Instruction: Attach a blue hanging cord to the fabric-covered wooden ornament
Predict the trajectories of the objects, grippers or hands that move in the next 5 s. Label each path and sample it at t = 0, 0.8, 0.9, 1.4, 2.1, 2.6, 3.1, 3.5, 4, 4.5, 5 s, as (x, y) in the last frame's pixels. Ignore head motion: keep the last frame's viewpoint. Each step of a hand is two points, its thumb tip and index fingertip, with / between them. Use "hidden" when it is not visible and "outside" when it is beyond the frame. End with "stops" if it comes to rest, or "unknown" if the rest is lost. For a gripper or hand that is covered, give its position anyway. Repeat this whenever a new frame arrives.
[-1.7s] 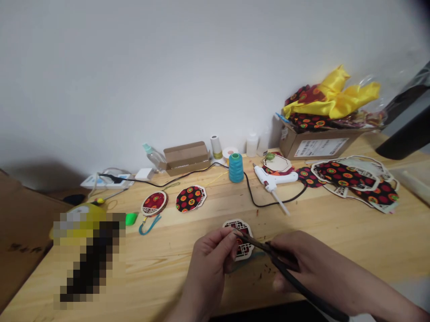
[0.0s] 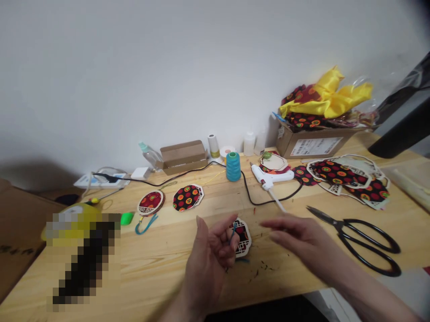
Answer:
blue cord bundle: (234, 234) (238, 252) (239, 256) (239, 239) (221, 230) (220, 227) (219, 225) (218, 221) (225, 218) stops
left hand: (202, 215)/(239, 215) (224, 225)/(240, 218) (234, 232)/(243, 222) (245, 241)/(248, 259) (226, 228)/(228, 238) (225, 228)/(226, 239) (225, 228)/(225, 239) (221, 223)/(225, 229) (228, 220)/(233, 222) (228, 219)/(233, 221) (230, 221)/(236, 226)
right hand: (273, 230)/(264, 223) (241, 234)/(245, 245) (242, 234)/(245, 244) (241, 231)/(242, 238) (237, 213)/(237, 219) (240, 201)/(241, 206) (244, 33)/(251, 31) (249, 118)/(250, 129) (231, 222)/(228, 227) (232, 229)/(225, 236) (236, 231)/(229, 242)

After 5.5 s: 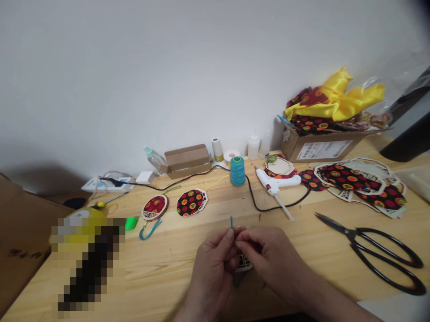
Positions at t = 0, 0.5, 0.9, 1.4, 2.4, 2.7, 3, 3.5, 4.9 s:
blue cord bundle: (232, 225) (233, 227) (237, 232) (243, 240) (243, 241) (243, 258) (241, 260) (240, 278) (209, 295)
left hand: (236, 230)/(243, 230) (239, 231)/(244, 230) (241, 234)/(244, 239) (248, 242)/(253, 245) (238, 240)/(253, 261) (247, 246)/(254, 257) (243, 237)/(248, 242) (241, 231)/(247, 236) (206, 250)/(213, 251)
right hand: (241, 242)/(237, 256) (241, 244)/(237, 257) (244, 232)/(239, 231) (242, 241)/(247, 241) (250, 223)/(255, 231) (257, 291)/(248, 306) outside outside unknown

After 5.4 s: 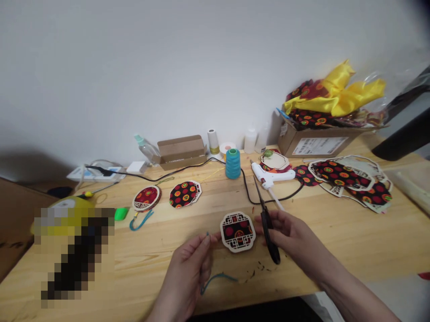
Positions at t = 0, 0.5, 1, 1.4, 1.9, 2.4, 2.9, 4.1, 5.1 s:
large black scissors: (267, 225) (281, 257) (276, 259) (271, 261) (271, 262) (351, 234) (349, 229) stops
blue cord bundle: (207, 282) (216, 271) (229, 275) (229, 275) (223, 272) (214, 257) (228, 244) (237, 242) (213, 259)
left hand: (215, 235)/(220, 238) (221, 224)/(226, 232) (233, 230)/(238, 243) (234, 231)/(239, 241) (225, 226)/(228, 235) (203, 211)/(223, 218) (200, 220)/(239, 215) (242, 245)/(249, 250) (218, 235)/(224, 244)
right hand: (261, 231)/(259, 220) (287, 289)/(264, 244) unknown

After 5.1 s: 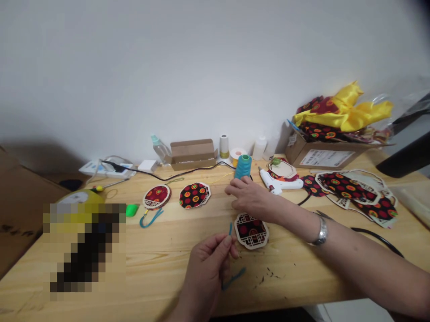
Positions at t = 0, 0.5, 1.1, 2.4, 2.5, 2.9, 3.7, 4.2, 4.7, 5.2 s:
blue cord bundle: (227, 259) (229, 244) (233, 247) (235, 229) (233, 229) (230, 237) (238, 227) (233, 228) stops
left hand: (232, 236)/(237, 245) (233, 236)/(236, 247) (237, 227)/(244, 232) (239, 227)/(245, 228) (237, 226)/(242, 227) (232, 226)/(235, 226) (239, 228)/(247, 232) (236, 226)/(244, 228) (234, 225)/(241, 226) (235, 226)/(239, 227)
right hand: (237, 206)/(242, 210) (249, 129)/(248, 133) (271, 198)/(272, 205) (252, 222)/(246, 227) (252, 229)/(244, 229) (248, 238)/(243, 244) (249, 241)/(241, 240) (249, 246)/(243, 254) stops

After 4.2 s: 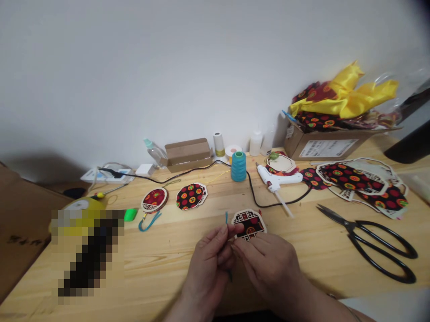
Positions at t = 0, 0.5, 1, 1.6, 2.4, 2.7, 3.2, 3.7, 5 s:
blue cord bundle: (227, 228) (225, 226) (224, 227) (236, 229) (249, 217) (241, 216) (239, 251) (239, 266) (233, 275)
left hand: (229, 226)/(238, 228) (228, 225)/(235, 226) (228, 226)/(233, 227) (237, 233)/(244, 240) (234, 227)/(242, 229) (223, 226)/(227, 227) (244, 239)/(250, 249) (237, 226)/(242, 229) (234, 224)/(238, 227)
right hand: (243, 246)/(238, 254) (242, 248)/(238, 255) (243, 249)/(237, 255) (237, 233)/(233, 231) (266, 197)/(264, 206) (255, 198)/(257, 204) (252, 289)/(245, 300) outside (366, 242)/(354, 227)

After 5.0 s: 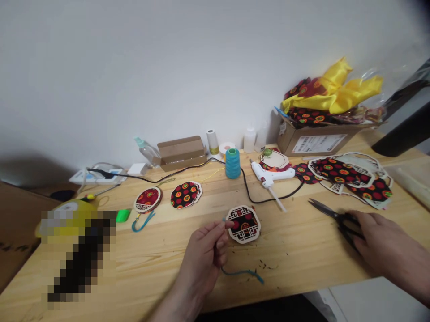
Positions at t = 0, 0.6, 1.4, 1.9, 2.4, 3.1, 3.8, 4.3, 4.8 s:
large black scissors: (346, 224) (298, 252) (261, 246) (269, 274) (352, 228) (343, 222) stops
blue cord bundle: (227, 271) (228, 273) (228, 272) (217, 262) (222, 268) (226, 260) (243, 230) (242, 244) (237, 242)
left hand: (227, 221)/(232, 224) (228, 220)/(232, 224) (230, 222)/(234, 230) (214, 215)/(220, 219) (190, 211)/(227, 208) (201, 226)/(232, 210) (236, 243)/(240, 253) (238, 243)/(243, 225) (240, 246)/(249, 258)
right hand: (355, 233)/(344, 219) (285, 256)/(289, 247) (248, 257)/(259, 253) (284, 291)/(286, 285) (348, 231)/(358, 235) (230, 241)/(220, 232) (249, 213)/(259, 219) (241, 241)/(240, 249) (237, 238)/(237, 245)

